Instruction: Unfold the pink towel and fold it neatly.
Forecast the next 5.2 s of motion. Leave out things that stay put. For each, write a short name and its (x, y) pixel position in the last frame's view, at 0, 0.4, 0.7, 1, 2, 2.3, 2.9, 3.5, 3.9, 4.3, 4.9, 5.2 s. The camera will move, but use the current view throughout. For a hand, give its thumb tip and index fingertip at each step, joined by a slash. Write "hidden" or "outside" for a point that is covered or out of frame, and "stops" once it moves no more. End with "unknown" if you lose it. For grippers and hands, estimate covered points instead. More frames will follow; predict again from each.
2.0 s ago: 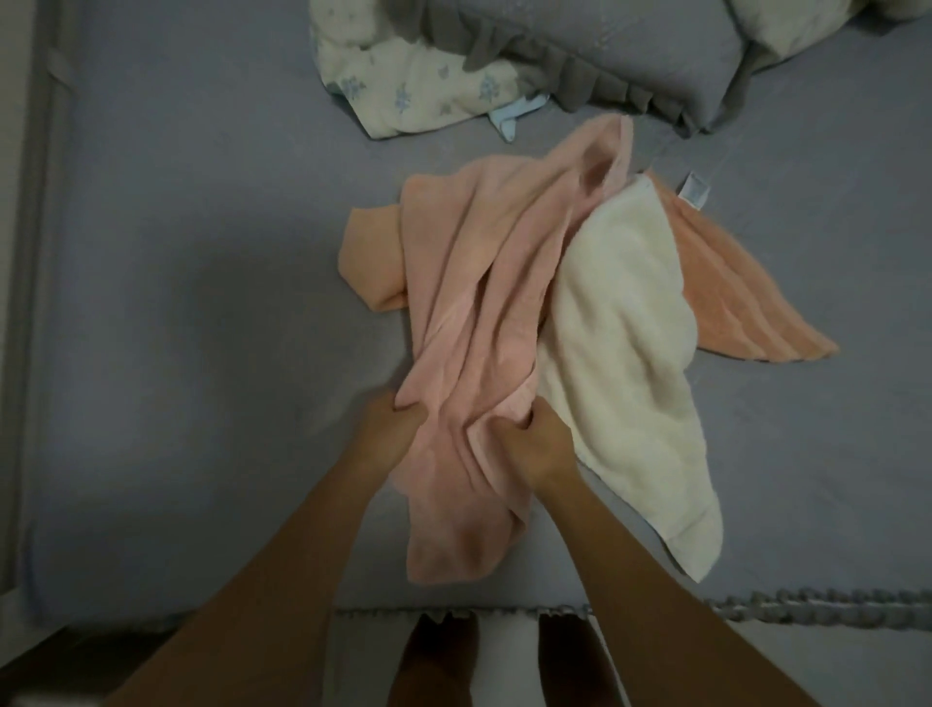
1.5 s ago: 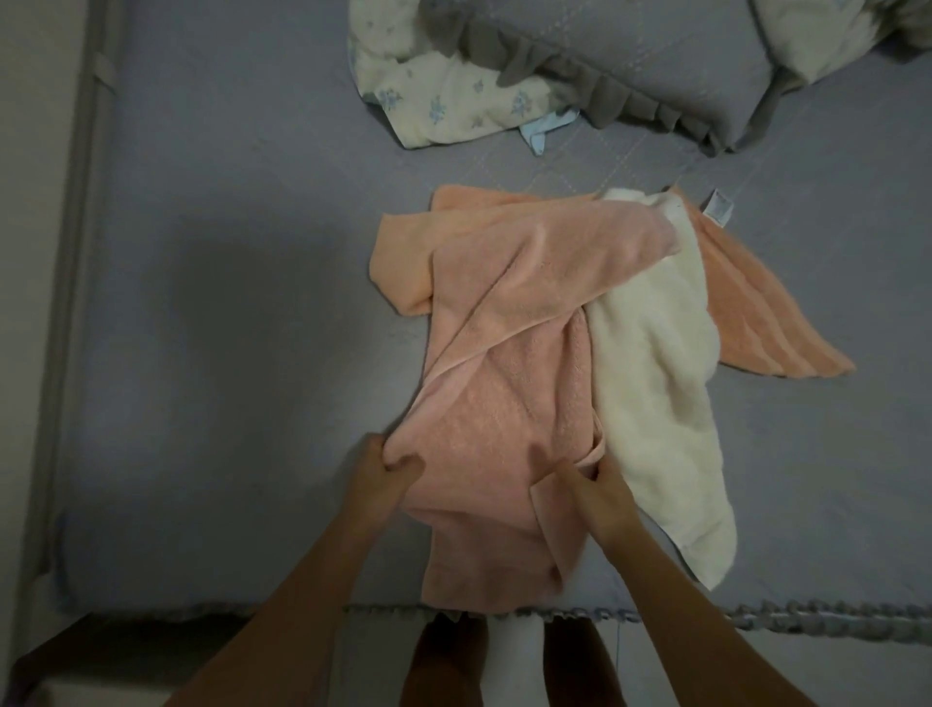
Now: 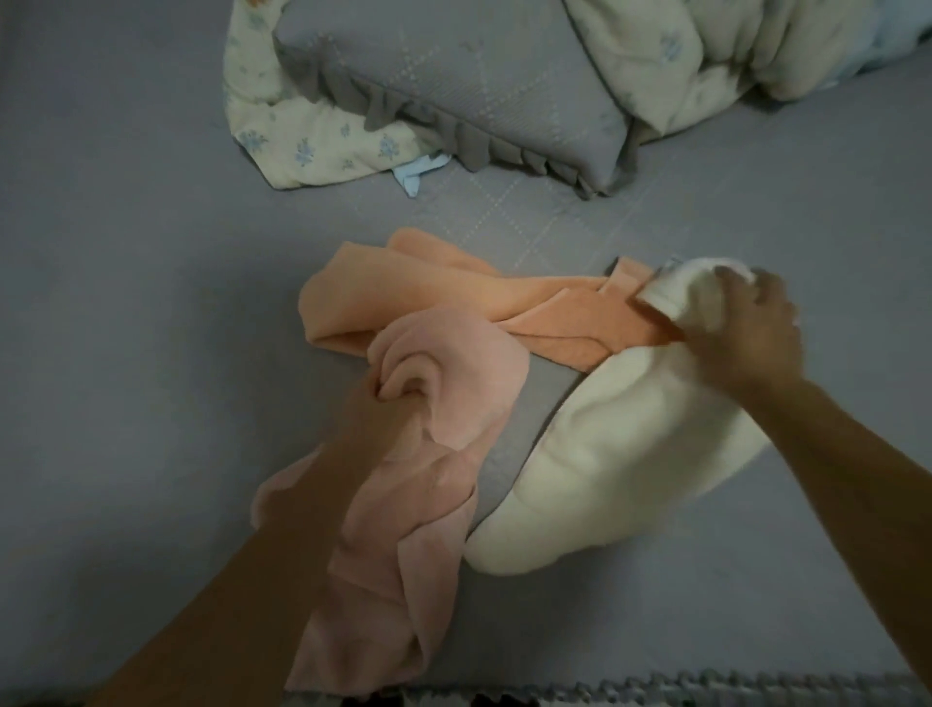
pink towel: hidden (426, 485) (447, 484) (393, 473) (379, 380) (377, 377) (375, 409) (380, 423) (380, 436) (387, 470) (358, 425) (378, 393)
white towel: (633, 437) (614, 422) (736, 461) (727, 457) stops
orange towel: (502, 299) (502, 299) (669, 316) (696, 313) stops
right hand: (688, 326)/(723, 284) (552, 330)/(541, 307) (764, 373)/(763, 337) (605, 371)/(603, 338) (443, 256)/(466, 259) (446, 354)/(439, 367) (479, 508)/(486, 506) (499, 629)/(496, 622) (488, 592)/(504, 586) (469, 436)/(490, 415) (441, 320)/(433, 347) (461, 243)/(482, 229)

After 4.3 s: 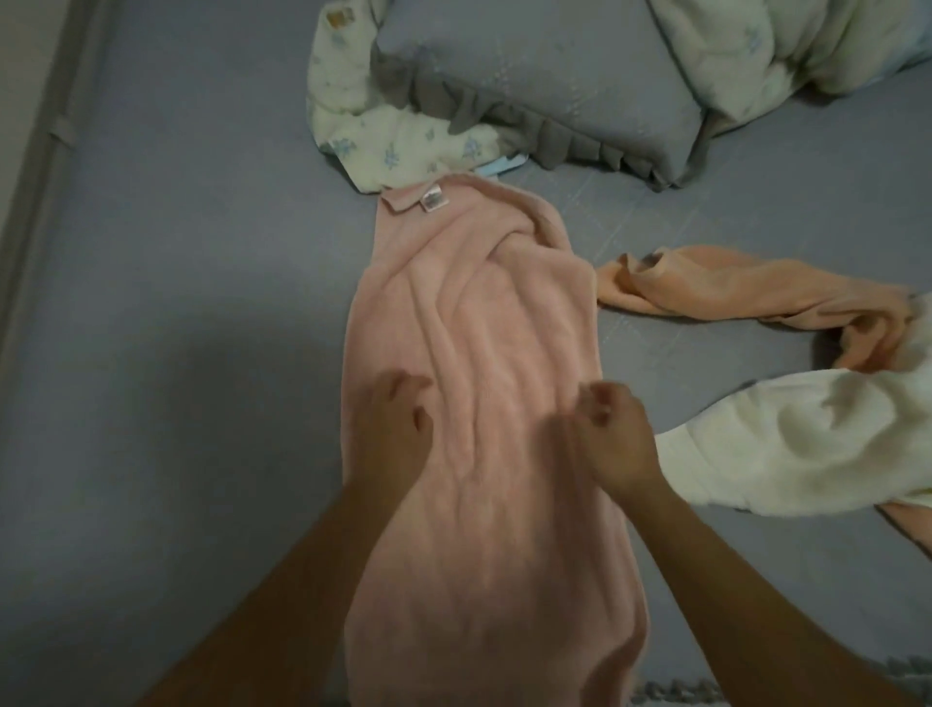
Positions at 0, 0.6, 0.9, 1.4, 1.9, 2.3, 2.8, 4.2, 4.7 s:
pink towel: (488, 452) (455, 409) (470, 378) (480, 368) (474, 310) (472, 374) (476, 475) (485, 523) (488, 526)
left hand: (415, 412)/(422, 385) (323, 331)/(329, 322) (402, 246)/(404, 217) (365, 218)/(321, 207) (313, 101)/(306, 101) (325, 194)/(327, 200) (322, 472)/(333, 466) (326, 616)/(332, 607) (357, 697)/(365, 675)
right hand: (576, 410)/(588, 393) (534, 302)/(526, 329) (547, 229)/(562, 218) (570, 203)/(606, 184) (606, 115)/(600, 96) (575, 182)/(577, 188) (613, 470)/(607, 457) (663, 629)/(665, 647) (636, 674)/(640, 678)

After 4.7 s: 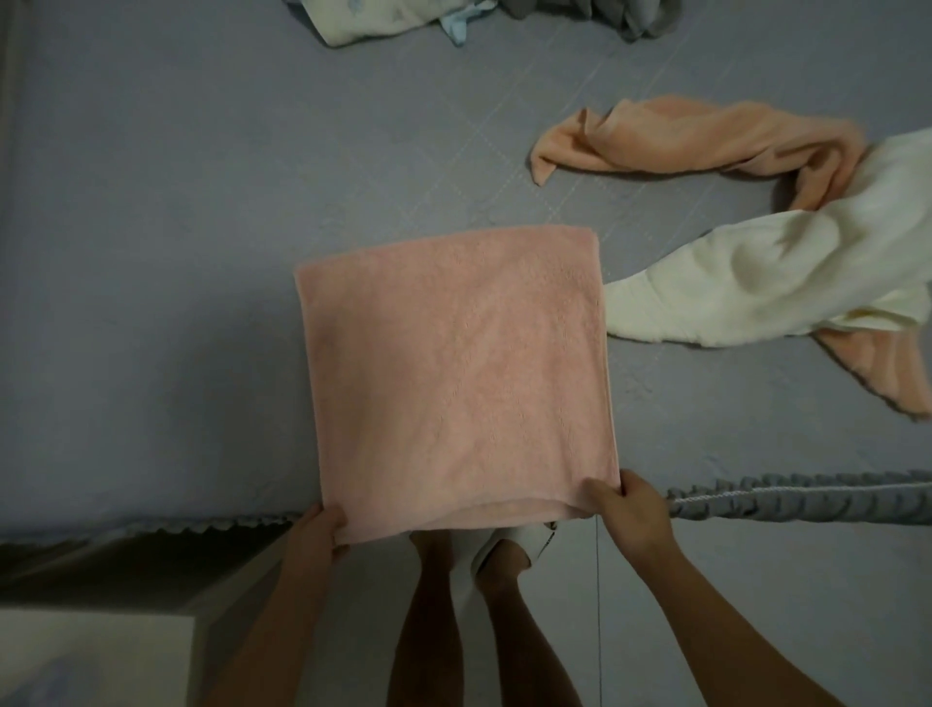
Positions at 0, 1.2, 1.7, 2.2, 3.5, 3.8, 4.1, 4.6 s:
pink towel: (460, 379) (419, 300) (401, 257) (405, 257) (413, 301) (415, 300) (412, 296) (410, 305)
left hand: (341, 517)/(349, 504) (244, 167)/(244, 176) (292, 292)/(275, 297) (277, 376)/(281, 406) (301, 446)/(291, 454) (302, 445)/(297, 439) (331, 466)/(337, 435) (313, 473)/(311, 468)
right hand: (588, 485)/(592, 490) (538, 140)/(533, 146) (519, 282)/(552, 262) (571, 344)/(573, 354) (562, 406)/(571, 413) (580, 409)/(588, 396) (568, 424)/(545, 387) (599, 421)/(591, 413)

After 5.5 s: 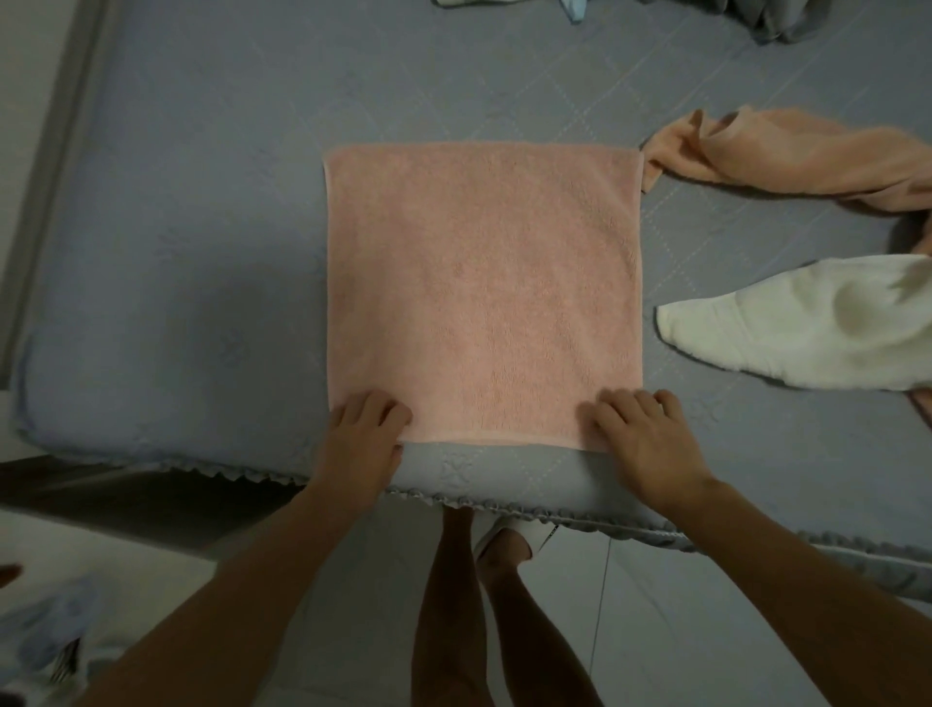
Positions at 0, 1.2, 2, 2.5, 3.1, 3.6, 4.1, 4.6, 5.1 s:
pink towel: (484, 294) (482, 292) (478, 292) (481, 275) (492, 310) (506, 261) (510, 282) (577, 49) (511, 354)
left hand: (380, 464)/(391, 436) (337, 221)/(333, 209) (341, 220)/(343, 221) (369, 267)/(361, 266) (449, 260)/(452, 271) (438, 247)/(444, 257) (458, 246)/(465, 278) (448, 86)/(458, 70) (461, 375)/(458, 376)
right hand: (623, 457)/(601, 415) (625, 231)/(629, 212) (603, 235)/(623, 220) (603, 195)/(616, 208) (578, 285)/(593, 324) (565, 238)/(574, 243) (573, 270)/(562, 298) (681, 98)/(649, 89) (566, 392)/(571, 394)

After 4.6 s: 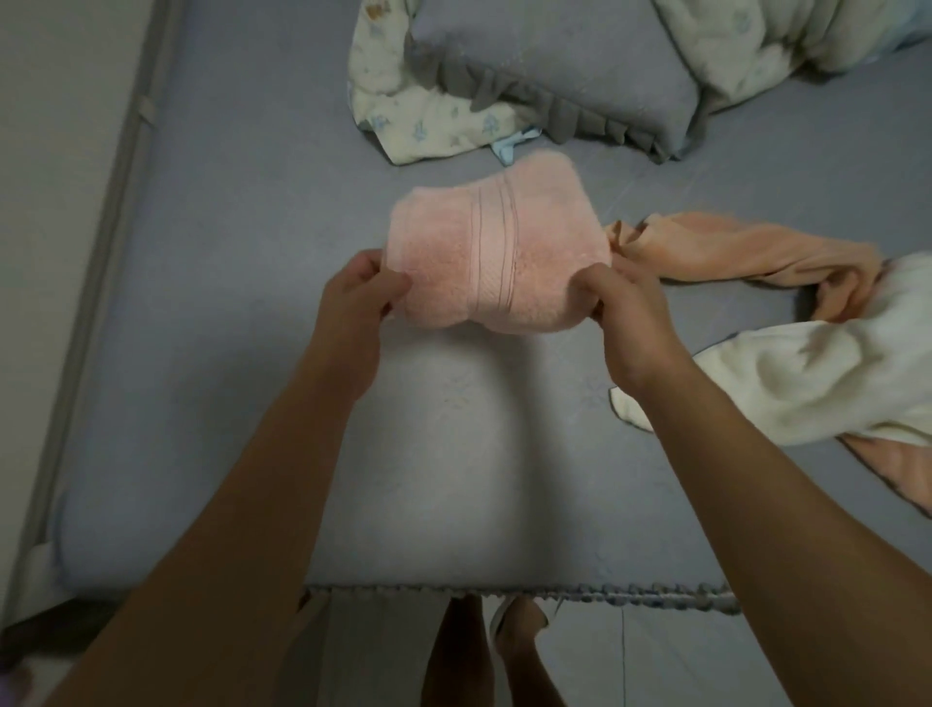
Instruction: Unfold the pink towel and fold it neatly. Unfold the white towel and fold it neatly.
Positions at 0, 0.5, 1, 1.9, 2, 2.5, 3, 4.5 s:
pink towel: (495, 251) (489, 451) (491, 457) (492, 465) (492, 464) (489, 450) (492, 463) (248, 320)
left hand: (404, 285)/(410, 275) (448, 480)/(446, 479) (442, 412)/(429, 371) (444, 408)/(440, 406) (448, 402)/(447, 400) (443, 382)/(444, 371) (439, 439)/(435, 443) (623, 395)/(627, 363)
right hand: (576, 278)/(555, 265) (541, 481)/(548, 479) (528, 396)/(526, 373) (537, 406)/(536, 398) (534, 402)/(539, 393) (539, 389)/(537, 366) (540, 425)/(540, 433) (699, 384)/(704, 367)

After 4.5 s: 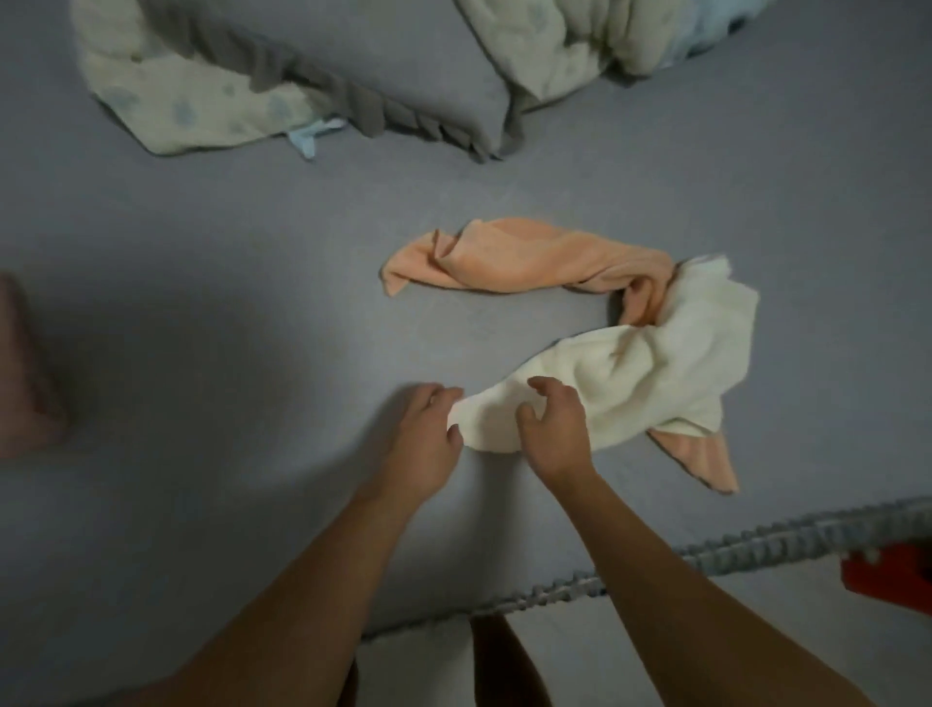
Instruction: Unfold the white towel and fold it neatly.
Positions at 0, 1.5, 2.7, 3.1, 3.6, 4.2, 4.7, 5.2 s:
white towel: (626, 372) (383, 410) (360, 442) (422, 460) (415, 457) (447, 467) (440, 433) (407, 421)
left hand: (451, 428)/(457, 390) (317, 452)/(298, 485) (213, 446)/(204, 440) (288, 534)/(307, 503) (404, 572)/(414, 540) (255, 393)/(244, 400) (177, 520)/(166, 528) (38, 288)/(76, 264)
right hand: (524, 408)/(532, 386) (442, 324)/(429, 300) (426, 432)/(438, 418) (515, 469)/(537, 449) (452, 448)/(452, 455) (641, 488)/(628, 484) (655, 484)/(645, 483) (650, 539)/(643, 535)

